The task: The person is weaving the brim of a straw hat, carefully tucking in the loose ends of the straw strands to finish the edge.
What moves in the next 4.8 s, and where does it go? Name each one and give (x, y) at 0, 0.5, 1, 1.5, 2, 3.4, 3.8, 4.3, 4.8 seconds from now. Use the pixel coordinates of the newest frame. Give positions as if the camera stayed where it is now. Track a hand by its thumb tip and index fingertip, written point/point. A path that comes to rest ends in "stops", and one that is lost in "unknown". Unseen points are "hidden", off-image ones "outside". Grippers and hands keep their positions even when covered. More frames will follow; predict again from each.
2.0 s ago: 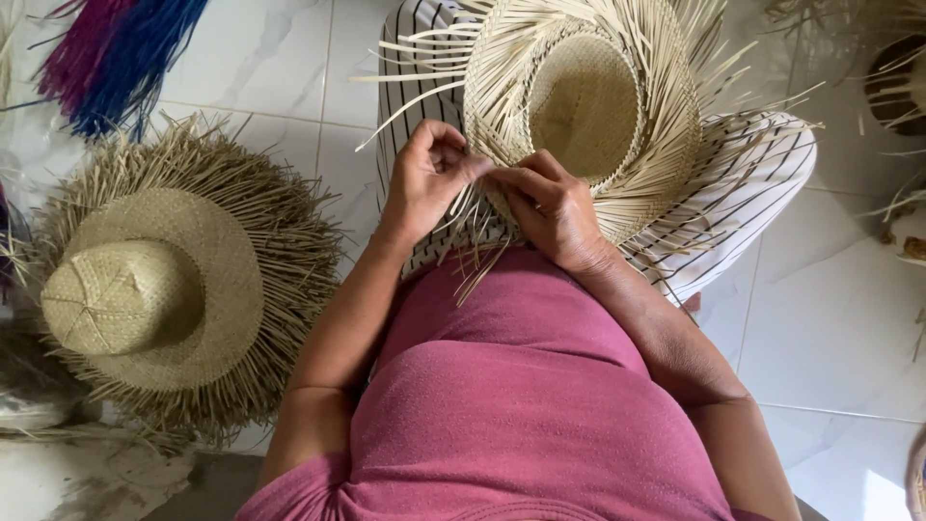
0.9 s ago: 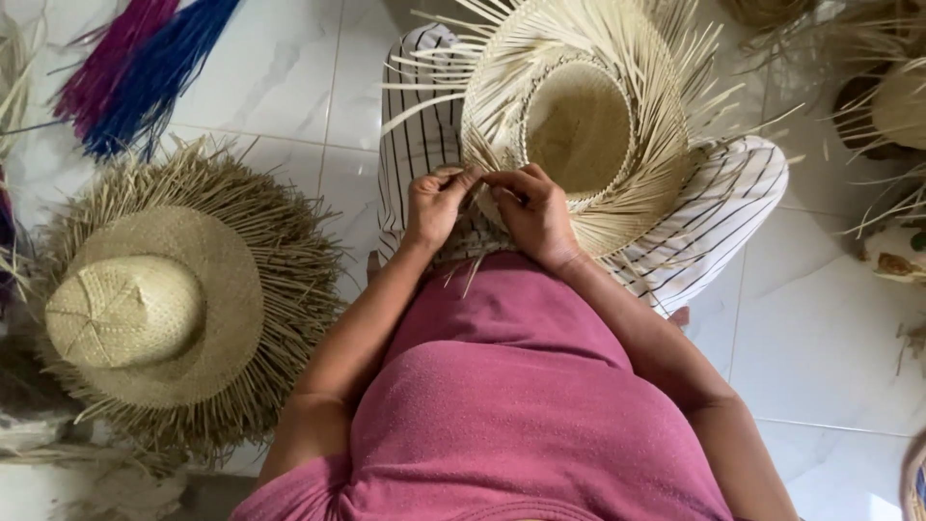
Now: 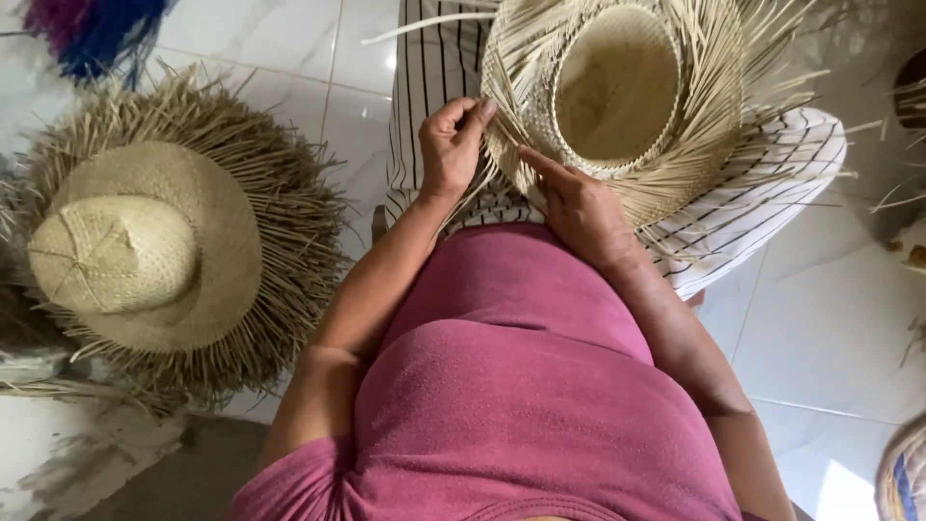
pale straw hat with partly woven brim: (615, 90) (608, 110) (612, 101) (616, 102) (619, 97) (626, 98) stops
left hand: (498, 99)/(498, 123) (477, 111)/(483, 132) (490, 122)/(494, 135) (503, 130)/(496, 131) (505, 136)/(498, 131) (502, 141)/(497, 137) (493, 150)/(497, 135) (505, 148)/(501, 140) (504, 157)/(504, 142)
right hand: (542, 187)/(513, 147) (564, 211)/(543, 181) (565, 203)/(544, 174) (566, 203)/(550, 175) (569, 207)/(554, 179) stops

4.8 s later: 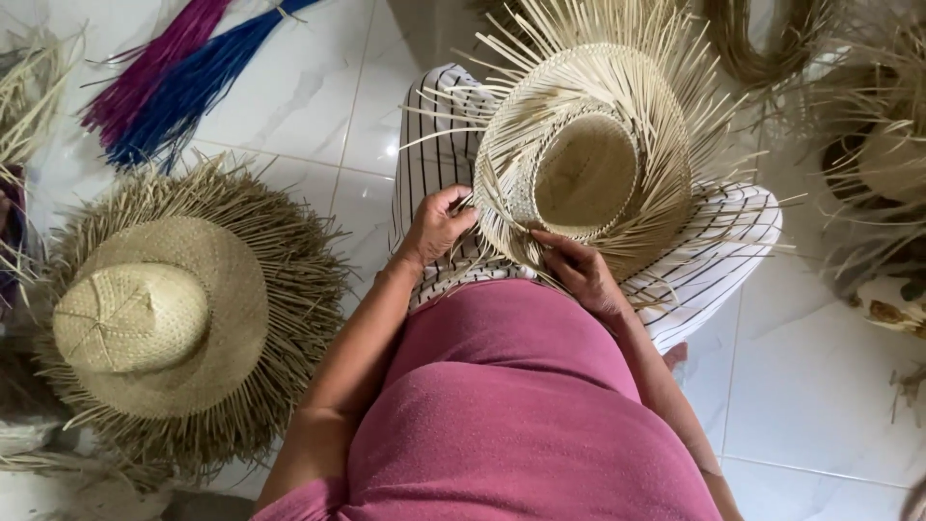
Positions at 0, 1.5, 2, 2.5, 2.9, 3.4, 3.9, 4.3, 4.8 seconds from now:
left hand: (483, 213)/(483, 201) (485, 212)/(492, 197) (491, 207)/(491, 193) (490, 203)/(494, 194) (497, 205)/(496, 197) (488, 211)/(497, 198) (492, 214)/(505, 197) (487, 206)/(502, 196) (492, 222)/(496, 217)
right hand: (545, 259)/(531, 237) (527, 233)/(514, 216) (521, 232)/(511, 219) (524, 235)/(510, 219) (520, 232)/(511, 220) (524, 228)/(513, 222) stops

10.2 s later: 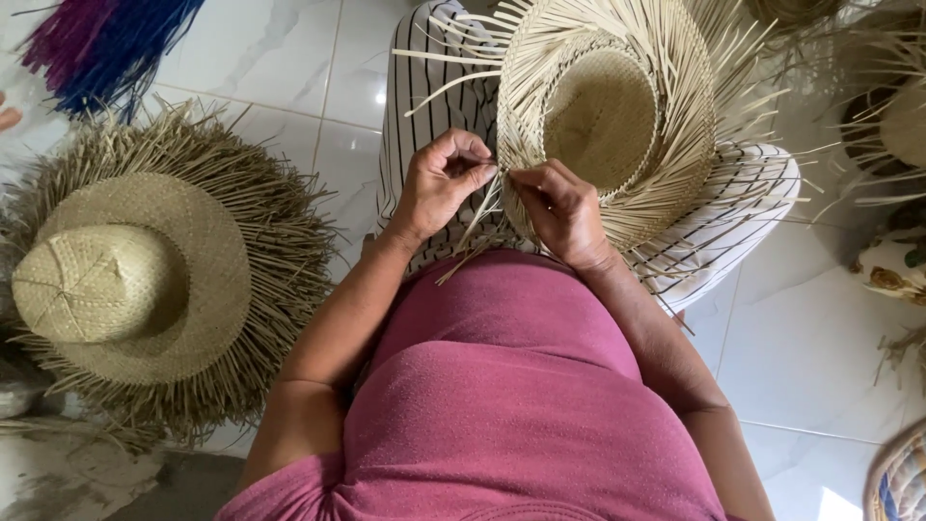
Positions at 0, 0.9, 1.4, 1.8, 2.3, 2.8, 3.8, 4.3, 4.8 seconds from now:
pale straw hat with partly woven brim: (603, 116) (604, 115) (601, 117) (599, 116) (599, 114) (598, 125) (598, 118) (608, 114) (562, 127)
left hand: (495, 171)/(485, 155) (493, 163)/(477, 149) (486, 162)/(474, 150) (496, 162)/(491, 178) (493, 156)/(494, 164) (501, 165)/(499, 175) (485, 170)/(480, 169) (509, 157)/(508, 139) (479, 153)/(481, 130)
right hand: (522, 185)/(512, 178) (513, 186)/(515, 180) (509, 184)/(502, 175) (506, 184)/(500, 171) (510, 187)/(495, 166) (527, 208)/(509, 181) (525, 210)/(507, 186) (539, 186)/(542, 157) (564, 221)/(560, 211)

